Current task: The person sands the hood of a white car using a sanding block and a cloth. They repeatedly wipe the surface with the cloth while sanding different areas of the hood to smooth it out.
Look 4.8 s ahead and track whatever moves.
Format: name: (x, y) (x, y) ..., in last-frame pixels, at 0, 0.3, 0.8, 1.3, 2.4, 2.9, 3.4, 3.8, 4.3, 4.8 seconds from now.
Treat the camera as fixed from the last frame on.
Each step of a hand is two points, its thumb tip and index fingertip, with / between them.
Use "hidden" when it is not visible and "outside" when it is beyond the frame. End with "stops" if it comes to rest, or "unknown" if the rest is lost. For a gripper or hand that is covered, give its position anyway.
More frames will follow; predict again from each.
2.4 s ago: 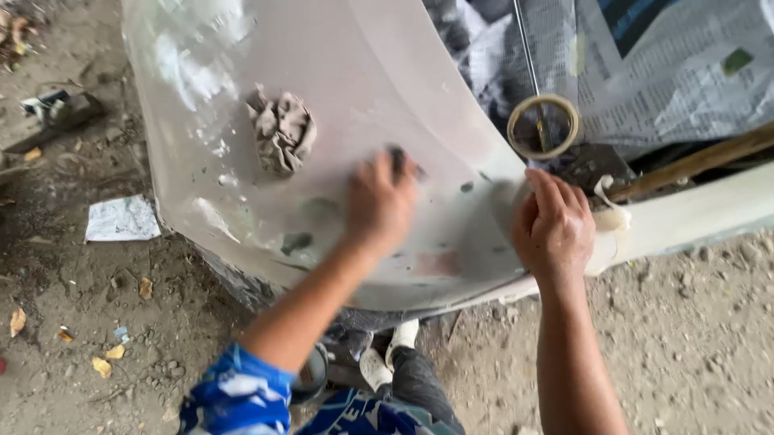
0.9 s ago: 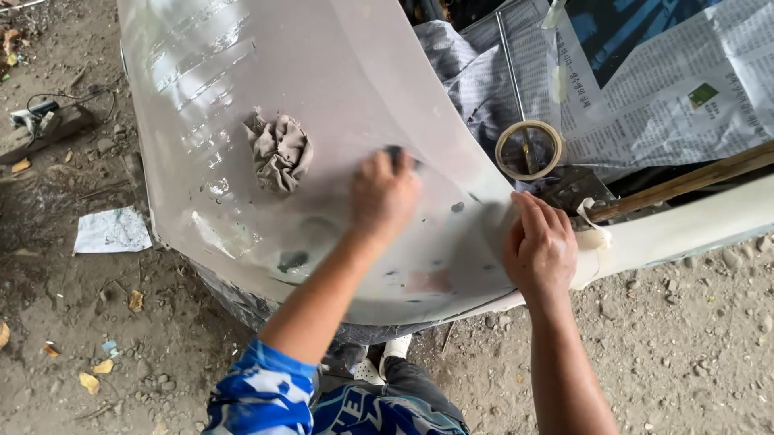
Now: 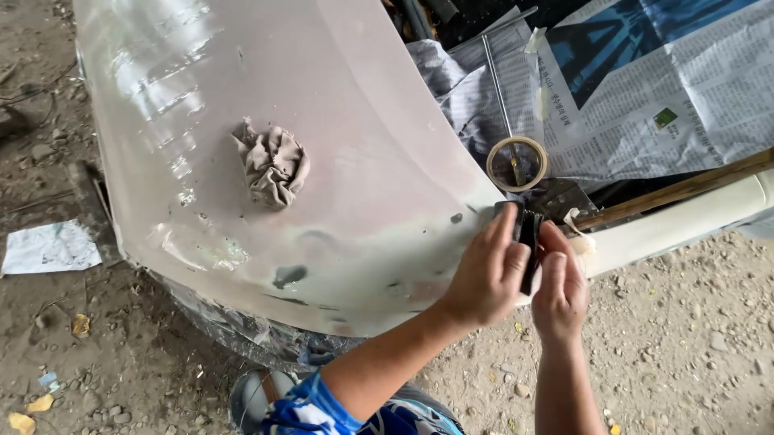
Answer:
black sanding block: (520, 236) (510, 235) (508, 235) (430, 159) (401, 142) (470, 195) (460, 183) (385, 118) (364, 82) (360, 71)
left hand: (528, 249)/(517, 205) (454, 167)/(428, 131) (471, 235)/(468, 187) (385, 235)/(367, 180) (383, 231)/(364, 175) (381, 228)/(361, 174) (382, 225)/(361, 172) (379, 225)/(358, 172) (380, 225)/(360, 173) (371, 234)/(355, 185)
right hand: (554, 250)/(548, 226) (502, 252)/(523, 221) (505, 252)/(511, 219) (435, 187)/(425, 165) (393, 169)/(398, 127) (456, 208)/(447, 185) (449, 198)/(440, 175) (393, 146)/(383, 125) (376, 116)/(366, 95) (376, 101)/(364, 79)

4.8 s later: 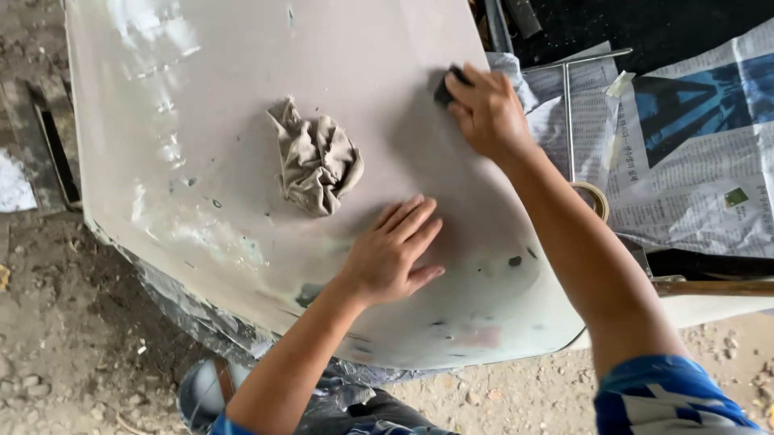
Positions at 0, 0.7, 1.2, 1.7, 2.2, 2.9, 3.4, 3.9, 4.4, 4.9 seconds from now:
black sanding block: (453, 87) (468, 130) (437, 93) (454, 105) (474, 113) (438, 44) (436, 28) (445, 36) (430, 39) (429, 41)
left hand: (433, 274)/(425, 216) (347, 203)/(308, 134) (346, 202)/(308, 135) (348, 203)/(310, 140) stops
right hand: (460, 125)/(455, 97) (460, 139)/(451, 113) (440, 96)/(435, 67) (460, 111)/(453, 84) (468, 122)/(469, 89) (440, 61)/(437, 32) (437, 40)/(432, 14) (441, 48)/(439, 19) (423, 52)/(416, 25) (418, 50)/(413, 23)

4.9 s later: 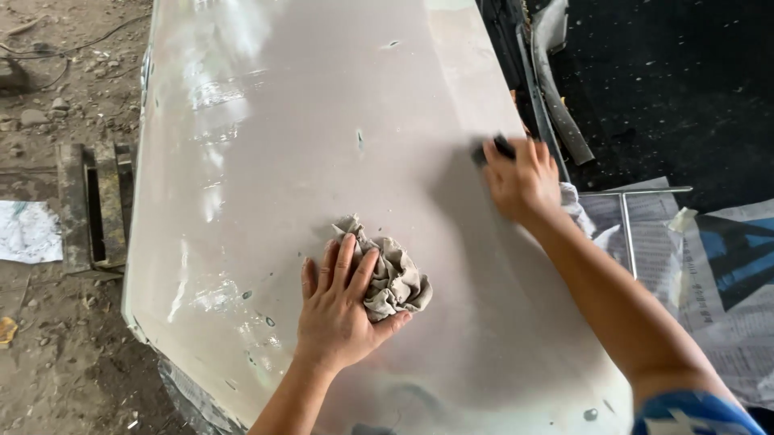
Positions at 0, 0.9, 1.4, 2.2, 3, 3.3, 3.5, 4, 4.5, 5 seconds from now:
black sanding block: (495, 153) (492, 144) (488, 146) (458, 65) (515, 213) (512, 289) (451, 116) (590, 414) outside outside
crumpled grey cloth: (389, 275) (389, 275) (389, 275) (389, 275) (389, 275) (389, 275) (389, 275) (407, 293) (580, 359) (469, 95)
left hand: (405, 315)/(370, 250) (406, 313)/(372, 248) (406, 309)/(370, 245) (406, 310)/(369, 246) (404, 307)/(368, 243) (404, 307)/(366, 242) (405, 306)/(368, 240) (443, 329)/(431, 277) (594, 373)/(594, 354) (483, 103)/(481, 89)
right hand: (483, 160)/(480, 135) (483, 150)/(480, 126) (481, 152)/(477, 126) (457, 91)/(456, 74) (520, 228)/(508, 199) (512, 300)/(508, 263) (454, 142)/(460, 117) (569, 430)/(579, 391) outside outside

